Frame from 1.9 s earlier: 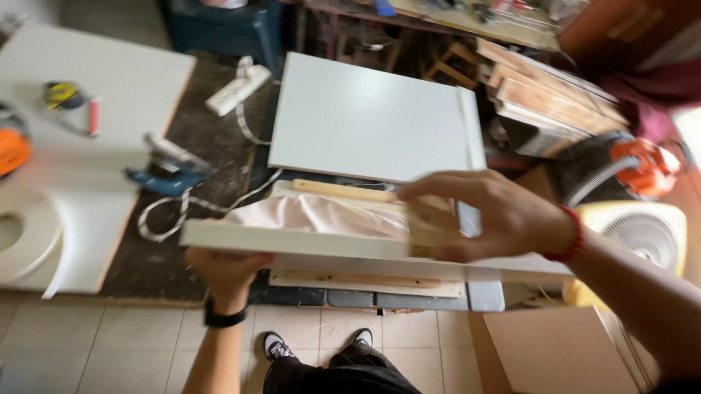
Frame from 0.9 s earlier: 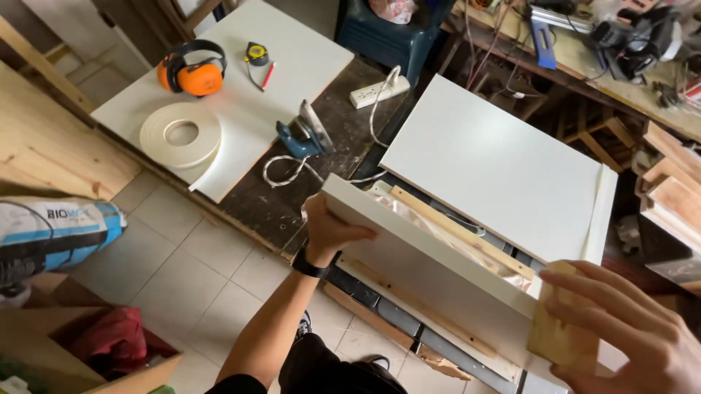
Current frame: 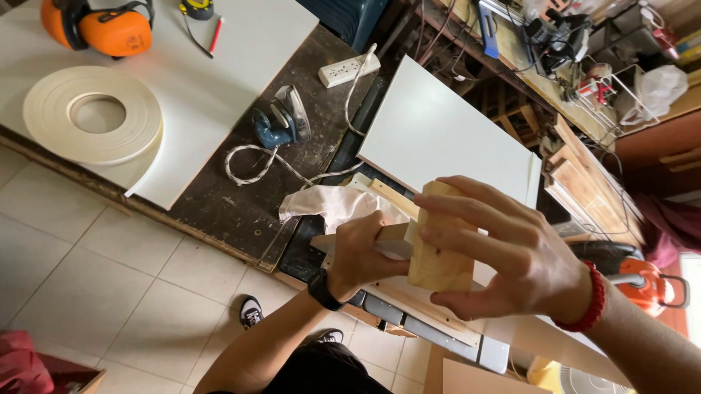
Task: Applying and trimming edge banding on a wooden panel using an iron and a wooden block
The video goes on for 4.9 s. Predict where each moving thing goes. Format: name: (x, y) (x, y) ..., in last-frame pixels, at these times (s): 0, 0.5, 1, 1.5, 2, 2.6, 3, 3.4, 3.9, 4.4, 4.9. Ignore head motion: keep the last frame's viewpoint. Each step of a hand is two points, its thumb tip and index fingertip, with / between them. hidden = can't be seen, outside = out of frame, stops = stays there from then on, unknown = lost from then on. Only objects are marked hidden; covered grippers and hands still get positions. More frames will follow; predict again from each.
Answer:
white edge-banded panel: (526, 334) (527, 342) (514, 330) (518, 328) (539, 347) (521, 318) (568, 336) (560, 328) (568, 333) (555, 326) (546, 326)
wooden block: (445, 239) (419, 240) (409, 236) (413, 239) (463, 248) (448, 255) (453, 259) (434, 257) (460, 278) (444, 264) (430, 266)
left hand: (428, 263)/(382, 238) (413, 240)/(380, 244) (399, 232)/(379, 242) (389, 228)/(381, 246) (427, 275)/(384, 242) (421, 262)/(377, 242) (427, 267)/(381, 241) (408, 245)/(382, 247) (427, 278)/(384, 243) (418, 260)/(381, 247) (401, 248)/(380, 253)
right hand: (421, 289)/(429, 229) (396, 294)/(396, 235) (388, 280)/(374, 224) (390, 272)/(375, 221) (443, 302)/(445, 229) (413, 288)/(428, 249) (417, 291)/(436, 260) (404, 291)/(421, 256) (426, 304)/(442, 275) (414, 320)/(434, 247) (400, 289)/(415, 263)

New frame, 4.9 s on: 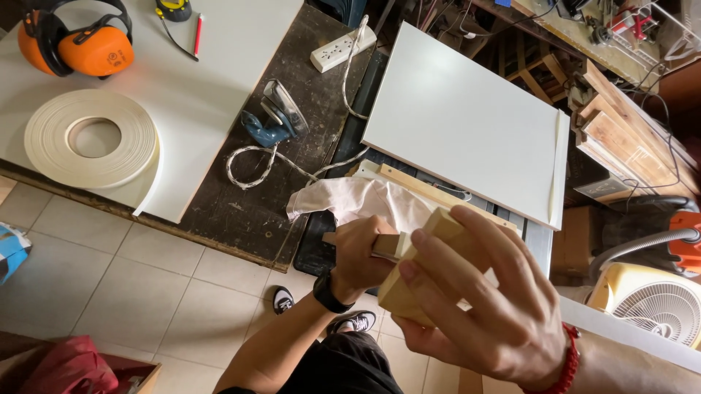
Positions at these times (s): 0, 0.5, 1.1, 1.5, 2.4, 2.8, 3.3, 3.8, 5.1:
white edge-banded panel: (575, 317) (547, 306) (574, 313) (613, 316) (545, 302) (520, 299) (490, 294) (452, 286) (486, 296)
wooden block: (430, 268) (507, 298) (541, 306) (544, 304) (642, 347) (581, 333) (694, 359) (627, 339) (685, 366)
left hand: (406, 241)/(385, 248) (433, 276)/(380, 241) (431, 270)/(391, 228) (424, 261)/(380, 223) (408, 262)/(369, 225) (397, 248)/(343, 226) (364, 197)/(341, 231) (326, 195)/(315, 231) (373, 208)/(343, 228)
right hand: (400, 295)/(413, 267) (470, 321)/(497, 296) (498, 325)/(525, 313) (498, 322)/(530, 299) (603, 366)/(637, 352) (555, 360)/(568, 318) (653, 366)/(694, 353) (592, 355)/(624, 340) (638, 375)/(680, 359)

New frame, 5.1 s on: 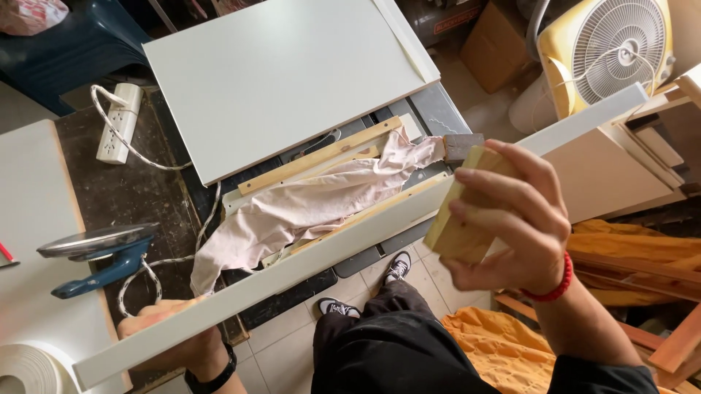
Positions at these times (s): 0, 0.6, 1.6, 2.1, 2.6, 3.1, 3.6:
wooden block: (471, 206) (440, 229) (577, 161) (493, 185) (518, 183) (569, 141) (611, 123)
left hand: (183, 280)/(169, 323) (193, 290)/(165, 329) (161, 292)/(158, 318) (114, 337)/(143, 344) (127, 325)/(151, 337) (107, 367)/(132, 365) (134, 315)/(149, 354)
right hand: (446, 247)/(456, 208) (412, 258)/(413, 240) (548, 205)/(568, 148) (467, 215)/(464, 197) (510, 198)/(496, 214) (536, 176)/(547, 147) (572, 159)/(581, 130)

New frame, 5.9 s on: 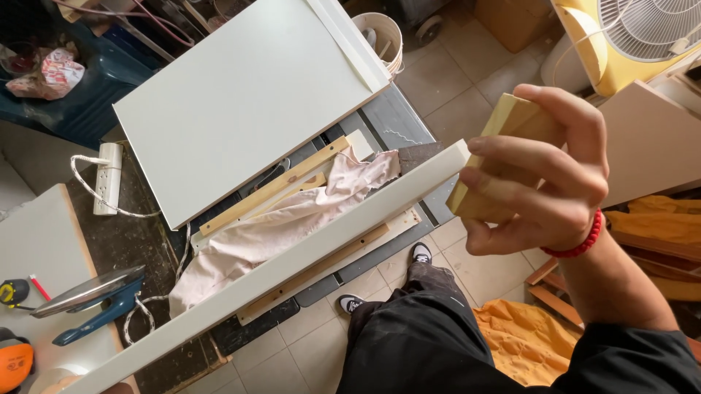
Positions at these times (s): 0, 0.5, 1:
wooden block: (504, 160) (519, 130) (474, 189)
right hand: (465, 211)/(461, 180) (483, 186)/(502, 144) (458, 232)/(462, 195)

